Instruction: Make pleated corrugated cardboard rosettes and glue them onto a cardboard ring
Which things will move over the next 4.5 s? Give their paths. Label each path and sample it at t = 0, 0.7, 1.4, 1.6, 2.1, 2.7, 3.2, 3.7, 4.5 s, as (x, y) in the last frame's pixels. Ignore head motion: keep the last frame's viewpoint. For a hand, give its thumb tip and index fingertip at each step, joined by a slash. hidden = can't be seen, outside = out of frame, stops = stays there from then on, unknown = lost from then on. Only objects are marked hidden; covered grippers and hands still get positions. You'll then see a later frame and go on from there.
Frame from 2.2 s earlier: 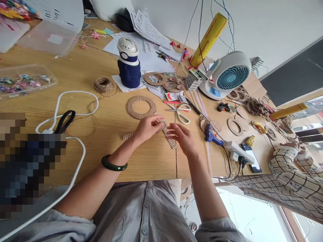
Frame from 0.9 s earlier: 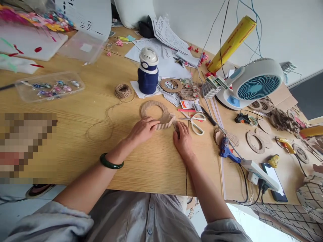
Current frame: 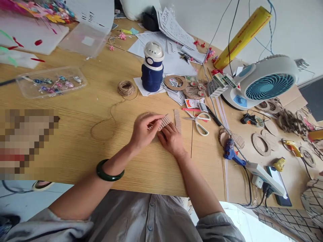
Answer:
wide corrugated cardboard ring: (151, 129) (156, 125) (152, 129) (138, 137) (138, 137) (138, 137) (138, 137) (138, 137) (148, 134)
corrugated cardboard strip: (163, 123) (173, 136) (162, 120) (158, 119) (160, 121) (160, 120) (161, 121) (166, 123) (152, 111)
corrugated cardboard strip: (178, 122) (178, 122) (169, 118) (168, 127) stops
white-handled scissors: (197, 121) (197, 121) (197, 121) (197, 121) (197, 124) (214, 136) (215, 142) stops
red paper strip: hidden hidden hidden hidden hidden (200, 129) (196, 125) (193, 113) (193, 113)
left hand: (161, 120)/(165, 117) (165, 132)/(169, 133) (159, 121)/(159, 120) (156, 118)/(156, 117) (159, 121)/(160, 120) (159, 120)/(160, 119) (159, 121)/(160, 121) (165, 123)/(166, 122) (149, 111)/(151, 110)
right hand: (158, 134)/(156, 129) (162, 137)/(163, 121) (159, 136)/(163, 121) (172, 129)/(171, 119) (196, 129)/(197, 121) (211, 137)/(214, 135) (192, 132)/(197, 126) (185, 121)/(181, 116) (151, 140)/(148, 128)

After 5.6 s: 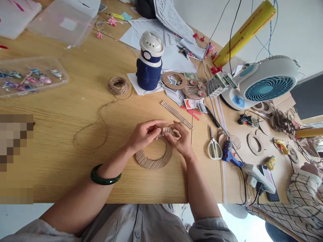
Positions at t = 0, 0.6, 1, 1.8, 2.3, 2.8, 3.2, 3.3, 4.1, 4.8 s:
corrugated cardboard strip: (168, 131) (167, 134) (168, 132) (172, 136) (172, 136) (172, 136) (173, 134) (174, 135) (176, 137) (176, 137)
left hand: (163, 129)/(166, 122) (164, 133)/(165, 132) (160, 129)/(161, 129) (162, 134)/(162, 134) (162, 135)/(163, 134) (162, 136)/(164, 129) (163, 137)/(166, 131) (164, 137)/(165, 136) (164, 136)/(164, 139) (162, 134)/(163, 136)
right hand: (167, 131)/(169, 128) (164, 134)/(164, 131) (167, 132)/(166, 133) (164, 134)/(164, 136) (163, 134)/(164, 136) (162, 134)/(163, 135) (164, 134)/(165, 137) stops

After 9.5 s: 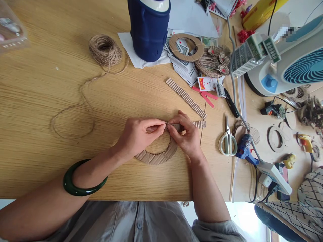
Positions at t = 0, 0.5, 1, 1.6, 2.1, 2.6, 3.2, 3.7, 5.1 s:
corrugated cardboard strip: (181, 126) (182, 126) (182, 127) (185, 132) (183, 133) (182, 136) (185, 134) stops
left hand: (164, 125)/(167, 125) (166, 128)/(168, 127) (164, 125)/(167, 124) (167, 126)/(170, 125) (165, 128)/(165, 132) (166, 128)/(165, 132) (165, 125)/(169, 124) (164, 124)/(166, 125) (165, 126)/(169, 126)

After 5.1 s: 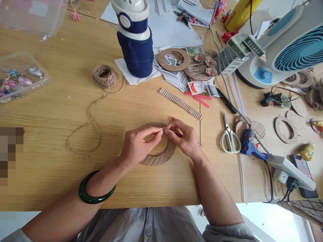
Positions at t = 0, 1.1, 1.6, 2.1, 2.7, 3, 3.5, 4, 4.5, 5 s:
corrugated cardboard strip: (180, 136) (180, 138) (178, 149) (179, 149) (180, 135) (180, 136) (180, 136) (180, 135) (180, 142) (178, 150)
left hand: (161, 132)/(165, 131) (162, 132)/(165, 133) (163, 133)/(163, 138) (163, 132)/(165, 134) (159, 131)/(160, 133) (160, 131)/(161, 134) (160, 132)/(162, 134) (161, 133)/(164, 132) (162, 133)/(163, 136) (162, 133)/(162, 137)

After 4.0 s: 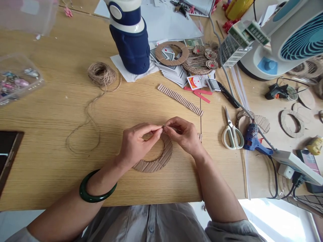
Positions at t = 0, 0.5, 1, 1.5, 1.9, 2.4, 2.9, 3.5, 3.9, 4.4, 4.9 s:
corrugated cardboard strip: (180, 132) (180, 139) (178, 148) (179, 149) (177, 137) (177, 138) (179, 138) (178, 146) (176, 151) (178, 149) (178, 138)

